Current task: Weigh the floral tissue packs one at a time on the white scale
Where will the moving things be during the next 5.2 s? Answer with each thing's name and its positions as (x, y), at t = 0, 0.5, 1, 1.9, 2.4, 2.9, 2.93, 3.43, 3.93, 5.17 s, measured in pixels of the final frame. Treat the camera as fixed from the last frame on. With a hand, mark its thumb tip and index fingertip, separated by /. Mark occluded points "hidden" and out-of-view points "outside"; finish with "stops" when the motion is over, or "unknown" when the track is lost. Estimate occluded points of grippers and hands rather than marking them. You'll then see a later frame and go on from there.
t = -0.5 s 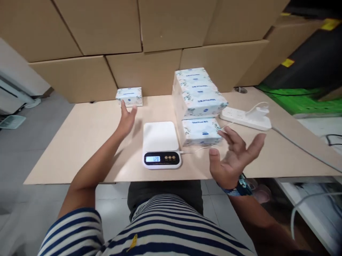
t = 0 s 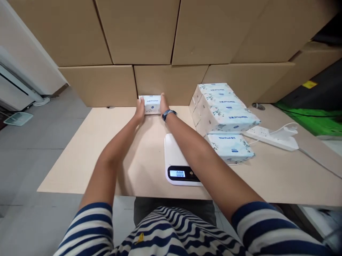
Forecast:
floral tissue pack: (170, 118) (187, 136) (196, 144) (196, 144) (195, 144) (250, 136) (249, 136) (251, 136) (265, 135) (186, 140)

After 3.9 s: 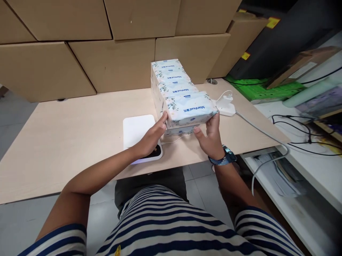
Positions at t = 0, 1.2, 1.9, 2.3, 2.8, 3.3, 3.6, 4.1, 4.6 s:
floral tissue pack: (191, 110) (130, 126) (138, 123) stops
left hand: (163, 123)/(167, 110) (119, 148)/(114, 123) (104, 128)/(107, 110) (108, 139)/(112, 115) (124, 144)/(122, 136) (128, 147)/(118, 140) (126, 145)/(123, 132) (130, 152)/(117, 111) (130, 150)/(112, 112)
right hand: (195, 130)/(213, 104) (151, 136)/(145, 126) (152, 130)/(155, 116) (158, 132)/(161, 109) (165, 134)/(158, 121) (162, 136)/(157, 124) (161, 131)/(157, 121) (157, 132)/(156, 118) (156, 135)/(156, 118)

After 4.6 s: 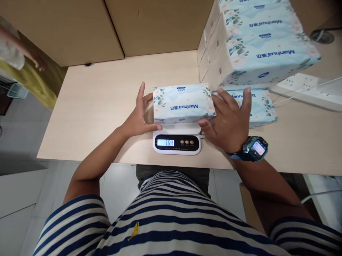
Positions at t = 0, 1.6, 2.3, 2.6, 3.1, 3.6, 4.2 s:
floral tissue pack: (183, 103) (182, 104) (104, 51) (121, 86) (131, 87) (135, 65) (132, 58)
left hand: (159, 135)/(141, 81) (158, 131)/(151, 84) (123, 94)/(72, 28) (122, 89)/(111, 71) (129, 97)/(118, 75) (127, 75)/(125, 60) (123, 70)/(123, 60)
right hand: (197, 121)/(200, 96) (199, 124)/(200, 100) (142, 87)/(144, 39) (132, 96)/(136, 69) (143, 93)/(145, 75) (141, 65)/(147, 58) (142, 56)/(148, 57)

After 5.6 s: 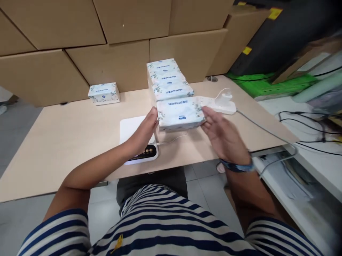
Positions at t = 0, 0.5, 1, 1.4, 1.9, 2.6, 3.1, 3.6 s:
floral tissue pack: (180, 114) (130, 126) (134, 123) (136, 122) (136, 122) (134, 121) stops
left hand: (148, 105)/(158, 101) (103, 130)/(115, 122) (101, 125)/(118, 121) (92, 125)/(109, 119) (110, 127)/(117, 123) (110, 126)/(112, 119) (108, 126)/(112, 121) (104, 124)/(109, 124)
right hand: (211, 114)/(194, 104) (146, 127)/(146, 112) (152, 128)/(148, 116) (154, 128)/(153, 113) (154, 130)/(160, 109) (154, 129)/(158, 109) (153, 130)/(155, 116) (152, 139)/(153, 121)

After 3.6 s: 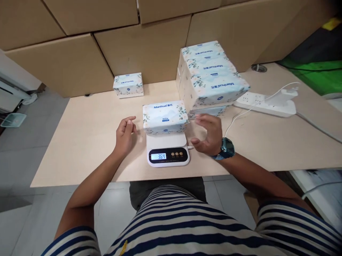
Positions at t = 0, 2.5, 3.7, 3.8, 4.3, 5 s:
floral tissue pack: (165, 117) (121, 74) stops
floral tissue pack: (219, 90) (219, 90) (215, 88) (215, 87) (198, 94) (168, 123)
left hand: (133, 120)/(136, 120) (113, 89)/(108, 94) unknown
right hand: (190, 143)/(194, 122) (140, 85)/(135, 79) (270, 88)/(259, 75) (273, 89)/(257, 78) (242, 134)/(225, 100) (198, 123)/(188, 124)

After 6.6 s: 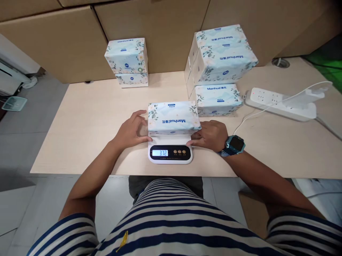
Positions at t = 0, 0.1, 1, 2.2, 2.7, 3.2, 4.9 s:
floral tissue pack: (173, 117) (173, 117) (173, 117) (144, 99) (124, 106) (123, 94) (126, 98)
floral tissue pack: (217, 100) (217, 100) (217, 100) (217, 100) (217, 100) (217, 100) (167, 124)
left hand: (153, 142)/(145, 125) (152, 139)/(142, 127) (157, 145)/(152, 126) (81, 121)/(117, 76) (105, 100)/(115, 98) (116, 105)/(116, 100) (140, 136)/(155, 120)
right hand: (183, 143)/(199, 139) (184, 142)/(200, 137) (184, 138)/(201, 137) (193, 91)/(164, 74) (133, 108)/(136, 90) (135, 101)/(134, 85) (197, 151)/(213, 114)

